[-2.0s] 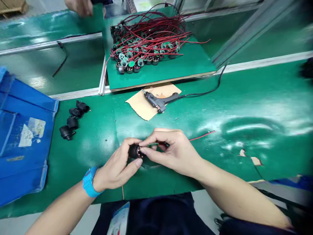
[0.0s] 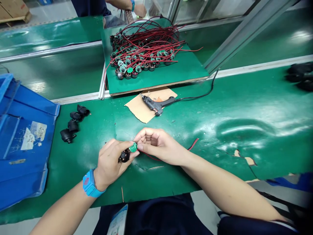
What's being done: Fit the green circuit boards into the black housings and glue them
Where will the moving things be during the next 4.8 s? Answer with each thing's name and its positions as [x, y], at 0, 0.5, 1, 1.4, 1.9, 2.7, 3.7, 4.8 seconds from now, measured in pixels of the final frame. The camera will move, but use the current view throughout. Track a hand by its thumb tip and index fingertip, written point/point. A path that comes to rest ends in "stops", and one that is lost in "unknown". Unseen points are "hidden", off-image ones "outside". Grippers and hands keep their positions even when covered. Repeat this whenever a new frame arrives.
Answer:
black hot glue gun: [156, 105] [157, 111] [167, 128] [159, 140] [157, 137] [161, 108] stops
black plastic housing: [124, 156] [113, 147] [112, 143] [111, 145] [104, 145] [120, 151] [127, 149] [127, 146]
green circuit board with coil and red wire: [133, 148] [123, 140] [119, 137] [119, 139] [113, 138] [126, 141] [129, 143] [124, 145]
left hand: [136, 152]/[133, 144] [126, 144]/[121, 137] [123, 142]/[116, 135] [122, 143]/[117, 137] [118, 143]/[112, 137] [134, 154]/[124, 136] [139, 155]/[134, 142] [127, 150]/[133, 136]
right hand: [139, 144]/[137, 141] [164, 111]/[157, 102] [160, 136]/[163, 140] [154, 144]/[148, 140] [158, 130]/[154, 125] [133, 143]/[131, 140] [136, 142]/[134, 142] [133, 153]/[127, 155]

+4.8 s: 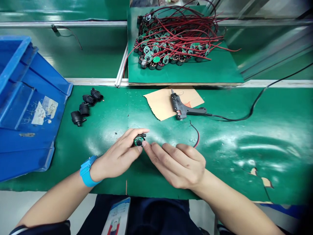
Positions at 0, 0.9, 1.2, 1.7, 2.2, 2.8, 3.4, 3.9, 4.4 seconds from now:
black plastic housing: [139, 141] [140, 143] [142, 143] [270, 120] [276, 121] stops
black plastic housing: [97, 95] [97, 95] [97, 95] [99, 98] [138, 125] [110, 111] [123, 117] [110, 115] [142, 153]
green circuit board with coil and red wire: [139, 140] [142, 141] [146, 139] hidden hidden hidden hidden hidden hidden
green circuit board with coil and red wire: hidden hidden hidden hidden hidden hidden [146, 56] [134, 84] [195, 172]
left hand: [141, 146]/[150, 133] [144, 143]/[149, 127] [149, 149]/[150, 124] [99, 97]/[103, 90] [146, 126]/[139, 117] [116, 114]/[112, 112] [128, 119]/[126, 114] [119, 108]/[122, 101] [160, 164]/[159, 155]
right hand: [151, 151]/[143, 151] [152, 151]/[151, 152] [152, 153]/[148, 141] [275, 121]/[286, 121] [192, 115]/[185, 102] [192, 104]/[190, 105] [149, 60]/[144, 59] [130, 84]/[126, 84] [177, 165]/[165, 158]

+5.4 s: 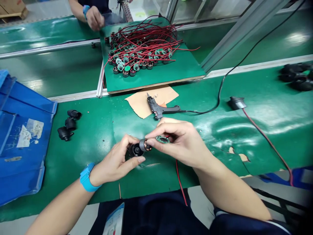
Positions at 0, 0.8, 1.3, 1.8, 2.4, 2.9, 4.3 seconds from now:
black hot glue gun: [157, 108] [157, 108] [157, 108] [157, 108] [157, 108] [165, 120] [155, 109]
black plastic housing: [134, 151] [141, 152] [138, 148] [126, 143] [113, 142] [105, 139] [112, 144]
green circuit board with coil and red wire: [163, 139] [146, 141] [144, 141] [135, 134] [125, 135] [119, 130] [124, 135]
left hand: [142, 157]/[139, 149] [143, 160]/[148, 146] [140, 156]/[146, 141] [137, 146]/[133, 131] [127, 138]/[122, 131] [123, 134]/[117, 127] [127, 139]/[121, 133]
right hand: [147, 142]/[146, 140] [150, 142]/[144, 142] [140, 151]/[136, 138] [137, 139]/[139, 137] [169, 114]/[160, 103] [158, 131]/[169, 134] [141, 133]/[137, 125]

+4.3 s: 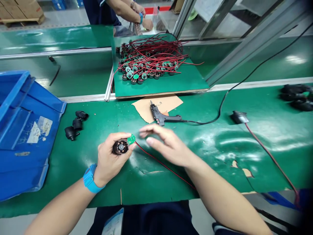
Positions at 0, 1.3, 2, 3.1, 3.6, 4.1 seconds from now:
black plastic housing: [120, 147] [131, 145] [132, 149] [244, 115] stops
black plastic housing: [82, 116] [82, 116] [82, 116] [87, 117] [97, 122] [110, 128]
green circuit board with coil and red wire: [131, 140] [131, 143] [131, 147] hidden hidden hidden
left hand: [133, 144]/[128, 137] [133, 144]/[138, 145] [132, 148]/[137, 148] [93, 117]/[90, 112] unknown
right hand: [148, 138]/[144, 131] [146, 147]/[136, 145] [141, 152]/[139, 154] [234, 111]/[240, 114] [152, 78]/[147, 76] [139, 83]/[140, 82]

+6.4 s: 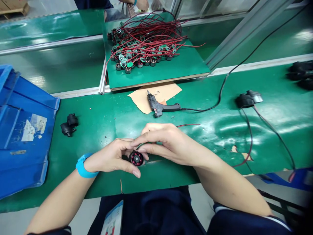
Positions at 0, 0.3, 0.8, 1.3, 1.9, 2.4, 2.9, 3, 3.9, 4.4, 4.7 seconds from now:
black hot glue gun: [157, 106] [157, 106] [157, 106] [157, 106] [174, 105] [166, 127] [156, 132] [156, 117] [158, 104] stops
black plastic housing: [135, 157] [131, 140] [122, 144] [120, 147] [110, 138] [111, 137] [112, 138] [113, 140] [116, 143] [121, 140] [122, 140]
green circuit board with coil and red wire: [140, 146] [138, 133] [133, 137] [131, 139] [121, 129] [121, 128] [122, 129] [123, 132] [127, 133] [130, 129] [132, 133]
left hand: [143, 177]/[148, 160] [138, 148]/[142, 137] [135, 145]/[129, 133] [135, 144]/[130, 135] [125, 133]/[119, 126] [124, 132]/[119, 124] [126, 134]/[120, 126] [127, 135]/[120, 127] [128, 141]/[127, 128] [133, 142]/[127, 124] [133, 142]/[130, 133]
right hand: [141, 152]/[130, 148] [149, 140]/[136, 130] [138, 143]/[144, 141] [143, 132]/[142, 131] [163, 112]/[168, 111] [153, 138]/[160, 137] [153, 131]/[163, 131] [156, 120]/[164, 119] [126, 155]/[120, 148] [138, 133]/[137, 132] [136, 135]/[132, 131]

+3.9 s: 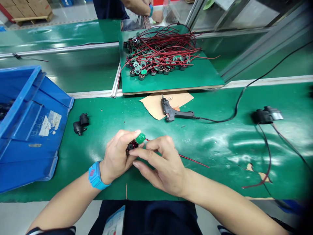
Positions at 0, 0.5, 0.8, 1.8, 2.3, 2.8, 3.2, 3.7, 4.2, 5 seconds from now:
black plastic housing: [132, 147] [134, 145] [135, 145] [135, 146] [135, 149] [154, 142] [262, 116] [254, 116] stops
black plastic housing: [84, 119] [84, 119] [84, 119] [84, 119] [84, 119] [84, 119] [92, 118] [109, 116] [113, 125] [127, 155]
green circuit board with coil and red wire: [140, 138] [143, 135] [145, 139] [135, 144] [135, 147] hidden hidden hidden hidden hidden
green circuit board with coil and red wire: hidden hidden hidden hidden hidden hidden hidden [144, 73] [128, 96] [157, 142]
left hand: [141, 147]/[142, 133] [145, 148]/[141, 130] [145, 148]/[142, 139] [139, 144]/[141, 149] [136, 147]/[141, 150] [136, 143]/[138, 127] [99, 120]/[96, 118] [109, 113]/[108, 109] [112, 109]/[120, 112] [147, 157]/[138, 150]
right hand: [138, 160]/[133, 152] [151, 139]/[150, 138] [149, 141]/[146, 137] [148, 148]/[147, 142] [144, 154]/[144, 146] [165, 146]/[164, 140] [247, 113]/[257, 111] [148, 77]/[145, 72] [129, 102]/[126, 94] [141, 154]/[141, 148]

